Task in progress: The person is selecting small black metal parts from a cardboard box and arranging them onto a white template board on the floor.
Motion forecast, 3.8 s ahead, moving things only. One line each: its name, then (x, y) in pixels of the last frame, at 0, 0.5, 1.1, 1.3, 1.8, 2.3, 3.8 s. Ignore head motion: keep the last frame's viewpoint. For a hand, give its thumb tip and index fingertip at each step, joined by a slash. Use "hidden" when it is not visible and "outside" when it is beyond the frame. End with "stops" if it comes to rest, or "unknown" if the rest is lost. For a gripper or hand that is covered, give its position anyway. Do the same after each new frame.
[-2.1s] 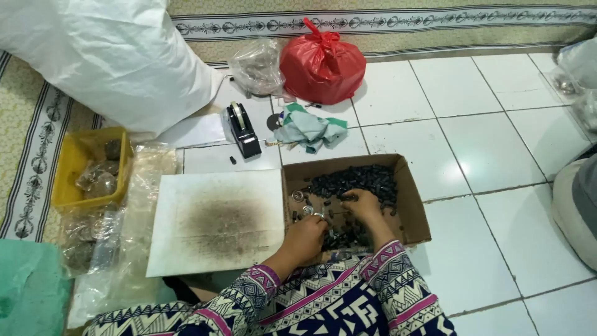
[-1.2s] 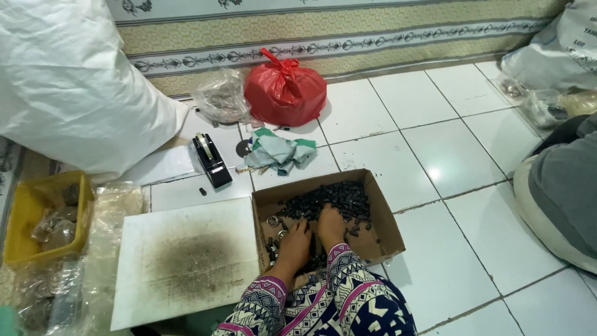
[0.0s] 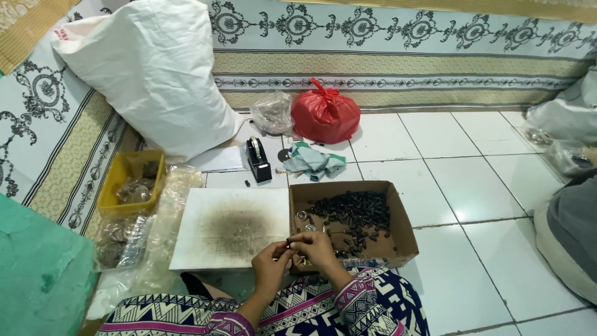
small black metal part: (288, 244) (289, 244) (290, 238) (290, 239) (292, 246) (295, 249) (257, 237)
left hand: (291, 252)/(289, 245) (288, 252)/(284, 244) (285, 245)/(283, 239) (286, 245)/(283, 240) (285, 251)/(283, 245) (288, 254)/(286, 248) (246, 244)/(249, 230)
right hand: (295, 247)/(290, 241) (293, 245)/(292, 244) (290, 239)/(291, 234) (289, 240)/(290, 236) (293, 250)/(293, 244) (293, 253)/(295, 248) (252, 241)/(254, 234)

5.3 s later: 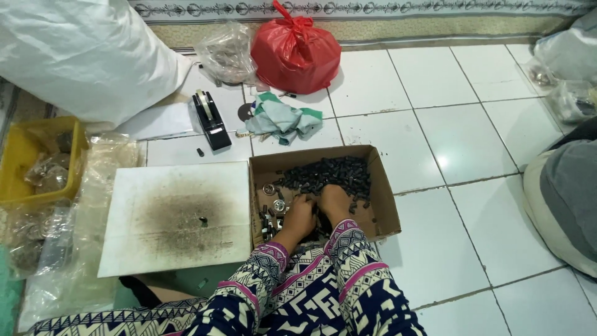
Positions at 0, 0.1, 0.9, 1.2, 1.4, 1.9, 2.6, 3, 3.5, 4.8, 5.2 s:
small black metal part: hidden hidden (221, 246) (227, 241) (229, 243) (229, 243) (237, 258) (241, 260) (210, 223) (210, 216) (210, 216)
left hand: (312, 213)/(314, 204) (310, 210)/(311, 205) (216, 262)/(207, 256) (217, 259)/(211, 247) (217, 260)/(210, 247) (217, 263)/(209, 247) (223, 276)/(218, 256) (228, 279)/(224, 257) (191, 244)/(186, 223) (251, 231)/(254, 220) (325, 218)/(328, 209)
right hand: (326, 198)/(325, 201) (318, 199)/(318, 199) (212, 256)/(221, 247) (222, 254)/(229, 245) (222, 252)/(226, 245) (221, 250)/(222, 246) (229, 270)/(234, 261) (236, 267)/(241, 260) (205, 235)/(208, 223) (304, 194)/(307, 180) (346, 201)/(347, 195)

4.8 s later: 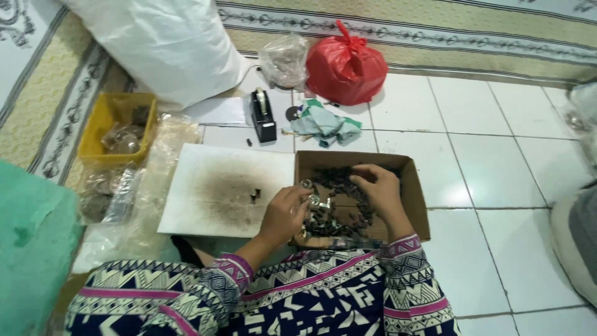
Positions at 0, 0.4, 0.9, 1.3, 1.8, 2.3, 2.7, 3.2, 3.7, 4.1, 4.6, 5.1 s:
small black metal part: hidden hidden hidden (339, 191) (278, 222) (273, 213) (275, 223) (278, 227) (272, 215) (271, 186) (262, 189) (262, 183)
left hand: (306, 202)/(310, 192) (361, 211)/(363, 203) (356, 207)/(356, 197) (341, 197)/(339, 190) (279, 232)/(278, 226) (265, 224)/(264, 215) (267, 233)/(266, 225) (272, 237)/(269, 229) (265, 225)/(263, 218) (241, 195)/(247, 182) (246, 186)/(249, 173) (251, 188)/(253, 176)
right hand: (353, 180)/(356, 169) (377, 203)/(378, 198) (367, 198)/(365, 202) (342, 194)/(343, 192) (282, 225)/(280, 222) (269, 217)/(270, 215) (273, 227)/(273, 226) (276, 233)/(277, 230) (267, 221)/(269, 217) (268, 191)/(271, 185) (261, 192)/(260, 185) (276, 195)/(272, 183)

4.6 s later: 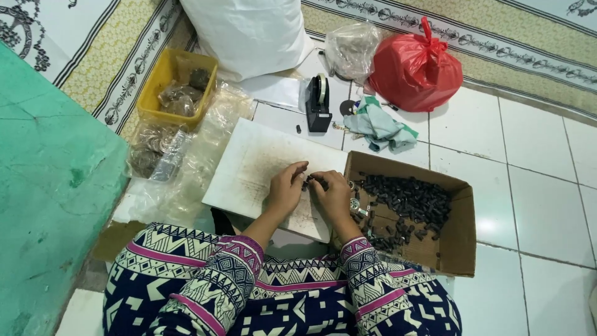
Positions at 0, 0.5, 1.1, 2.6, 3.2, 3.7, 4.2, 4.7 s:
small black metal part: hidden hidden hidden (368, 191) (318, 205) (324, 204) stops
left hand: (301, 174)/(307, 162) (310, 180)/(314, 168) (387, 221)/(395, 218) (383, 216)/(394, 199) (321, 220)/(320, 214) stops
right hand: (312, 183)/(313, 176) (327, 191)/(327, 178) (436, 233)/(439, 226) (382, 209)/(382, 194) (329, 218)/(325, 216) (327, 214)/(329, 208) (333, 211)/(332, 207) (328, 214)/(330, 211)

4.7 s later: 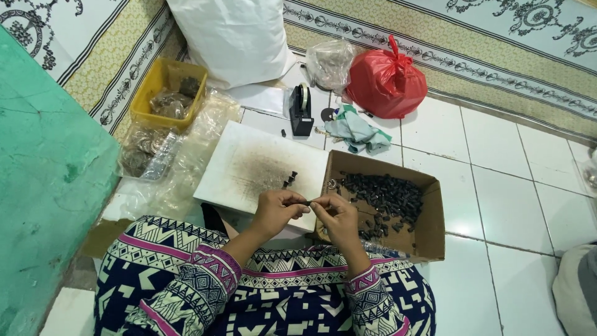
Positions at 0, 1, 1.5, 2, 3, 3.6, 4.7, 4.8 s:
small black metal part: (309, 203) (311, 223) (306, 192) (300, 171) stops
left hand: (306, 209)/(305, 202) (307, 224)/(308, 217) (301, 193)/(306, 187) (288, 166)/(294, 159) (322, 185)/(330, 184) (379, 233)/(381, 223) (370, 206)/(369, 197) (358, 208)/(358, 201)
right hand: (311, 206)/(312, 203) (312, 221)/(313, 218) (308, 197)/(310, 190) (304, 171)/(305, 167) (378, 190)/(380, 180) (396, 222)/(396, 223) (370, 202)/(369, 200) (361, 202)/(359, 199)

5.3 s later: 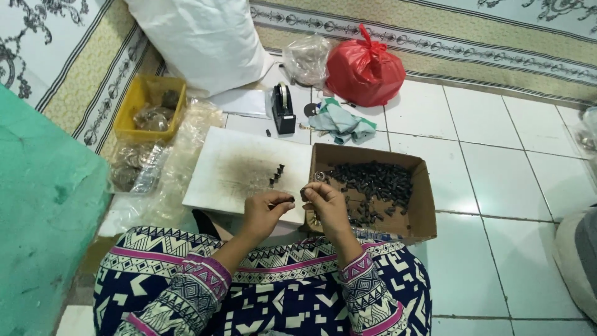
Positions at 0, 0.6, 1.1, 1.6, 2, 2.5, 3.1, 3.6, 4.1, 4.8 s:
small black metal part: (304, 194) (291, 198) (291, 206) (292, 210) (290, 211) (288, 170) (279, 159) stops
left hand: (291, 204)/(291, 197) (287, 202)/(288, 195) (286, 209)/(289, 204) (287, 215)/(290, 208) (286, 217)/(288, 211) (280, 175)/(284, 164) (269, 160)/(271, 148) stops
right hand: (306, 191)/(303, 189) (292, 198)/(294, 197) (294, 208)/(295, 202) (294, 211)/(296, 207) (292, 213)/(296, 209) (291, 173)/(295, 167) (282, 164)/(279, 156) (283, 166)/(279, 158) stops

